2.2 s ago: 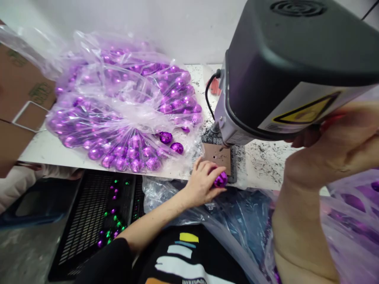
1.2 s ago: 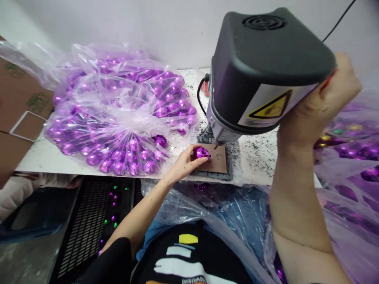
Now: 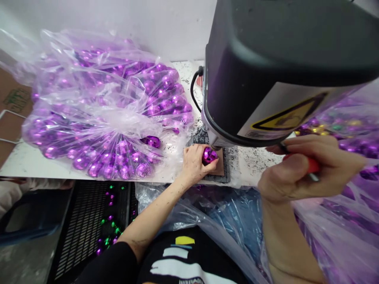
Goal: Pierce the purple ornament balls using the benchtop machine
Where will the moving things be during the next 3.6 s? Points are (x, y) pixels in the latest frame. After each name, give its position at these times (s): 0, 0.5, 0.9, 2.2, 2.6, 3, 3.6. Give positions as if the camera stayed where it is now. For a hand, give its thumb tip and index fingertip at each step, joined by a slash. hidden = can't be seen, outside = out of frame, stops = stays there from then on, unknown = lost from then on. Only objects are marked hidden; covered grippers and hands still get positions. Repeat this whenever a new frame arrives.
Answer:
purple ornament ball: (152, 143) (152, 143) (152, 143) (157, 143) (190, 155) (197, 155) (211, 156)
red-handled drill press lever: (305, 163) (286, 170) (279, 171) hidden (348, 82) (351, 79) (353, 78)
left hand: (215, 159)/(210, 151) (216, 159)/(210, 150) (216, 159)/(209, 151) (159, 145)/(159, 140) (188, 149)/(194, 144) (203, 154)/(198, 146) (217, 161)/(211, 148)
right hand: (292, 153)/(284, 148) (275, 161)/(268, 159) (265, 163)/(262, 160) (371, 75)/(311, 86) (357, 40)/(311, 79) (365, 40)/(322, 79) (373, 40)/(320, 81)

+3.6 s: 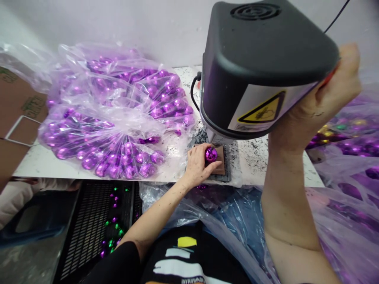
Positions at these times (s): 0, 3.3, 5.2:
purple ornament ball: hidden (179, 145) (191, 154)
clear plastic bag of purple balls: (115, 116) (117, 115) (118, 108)
red-handled drill press lever: (329, 78) hidden (331, 66)
left hand: (218, 160)/(211, 147) (129, 139)/(119, 132) (191, 156)/(188, 146)

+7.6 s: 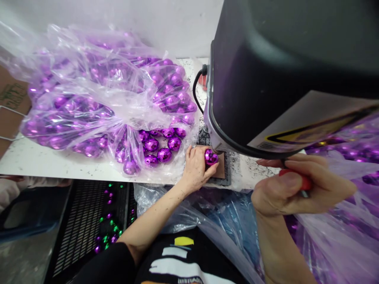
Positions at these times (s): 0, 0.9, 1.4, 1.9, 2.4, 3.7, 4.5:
purple ornament ball: (211, 158) (211, 158) (209, 192) hidden hidden hidden hidden
purple ornament ball: (174, 144) (174, 144) (174, 144) (176, 140) (200, 154) (211, 157) (212, 158)
red-handled drill press lever: (297, 179) (295, 178) hidden hidden hidden (326, 168) (285, 180)
left hand: (215, 162)/(211, 151) (215, 162)/(211, 150) (216, 204)/(218, 185) (182, 145)/(175, 133) (206, 157)/(201, 145) (215, 162)/(212, 151) (215, 162)/(212, 151)
right hand: (289, 169)/(280, 164) (285, 170)/(271, 160) unknown

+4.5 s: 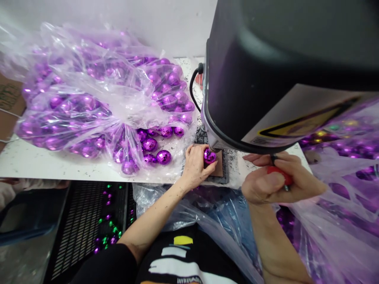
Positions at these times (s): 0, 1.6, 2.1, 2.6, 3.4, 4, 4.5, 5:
purple ornament ball: (163, 157) (163, 157) (163, 157) (164, 152) (205, 155) (209, 156) stops
red-handled drill press lever: (280, 176) hidden hidden hidden hidden hidden (300, 172) (284, 174)

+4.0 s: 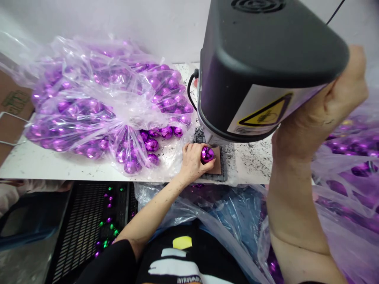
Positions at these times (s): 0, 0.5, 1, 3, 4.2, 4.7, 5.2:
purple ornament ball: (152, 159) (152, 159) (152, 159) (183, 157) (206, 155) stops
red-handled drill press lever: hidden (285, 162) (271, 165) hidden hidden hidden (281, 163)
left hand: (212, 159)/(208, 149) (211, 159)/(208, 150) (212, 159)/(209, 150) (186, 155)/(184, 149) (212, 160)/(209, 148) stops
right hand: (357, 50)/(307, 90) (274, 154)/(267, 152) (269, 160)/(255, 156) (350, 69)/(293, 86) (336, 46)/(290, 74) (337, 94)/(292, 108) (272, 155)/(262, 160)

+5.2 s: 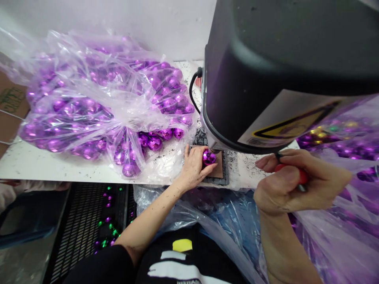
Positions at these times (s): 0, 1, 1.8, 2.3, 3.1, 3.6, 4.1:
purple ornament ball: (209, 158) (209, 158) (214, 200) hidden hidden hidden hidden
purple ornament ball: (155, 143) (155, 143) (155, 143) (167, 150) (203, 156) (209, 158) (209, 158)
red-handled drill press lever: (293, 174) (267, 174) hidden hidden hidden hidden hidden
left hand: (214, 163)/(209, 150) (214, 163)/(210, 150) (221, 206)/(219, 178) (168, 150)/(168, 139) (210, 161)/(205, 149) (214, 163)/(210, 150) (216, 165)/(210, 150)
right hand: (283, 164)/(270, 168) (256, 167)/(250, 164) unknown

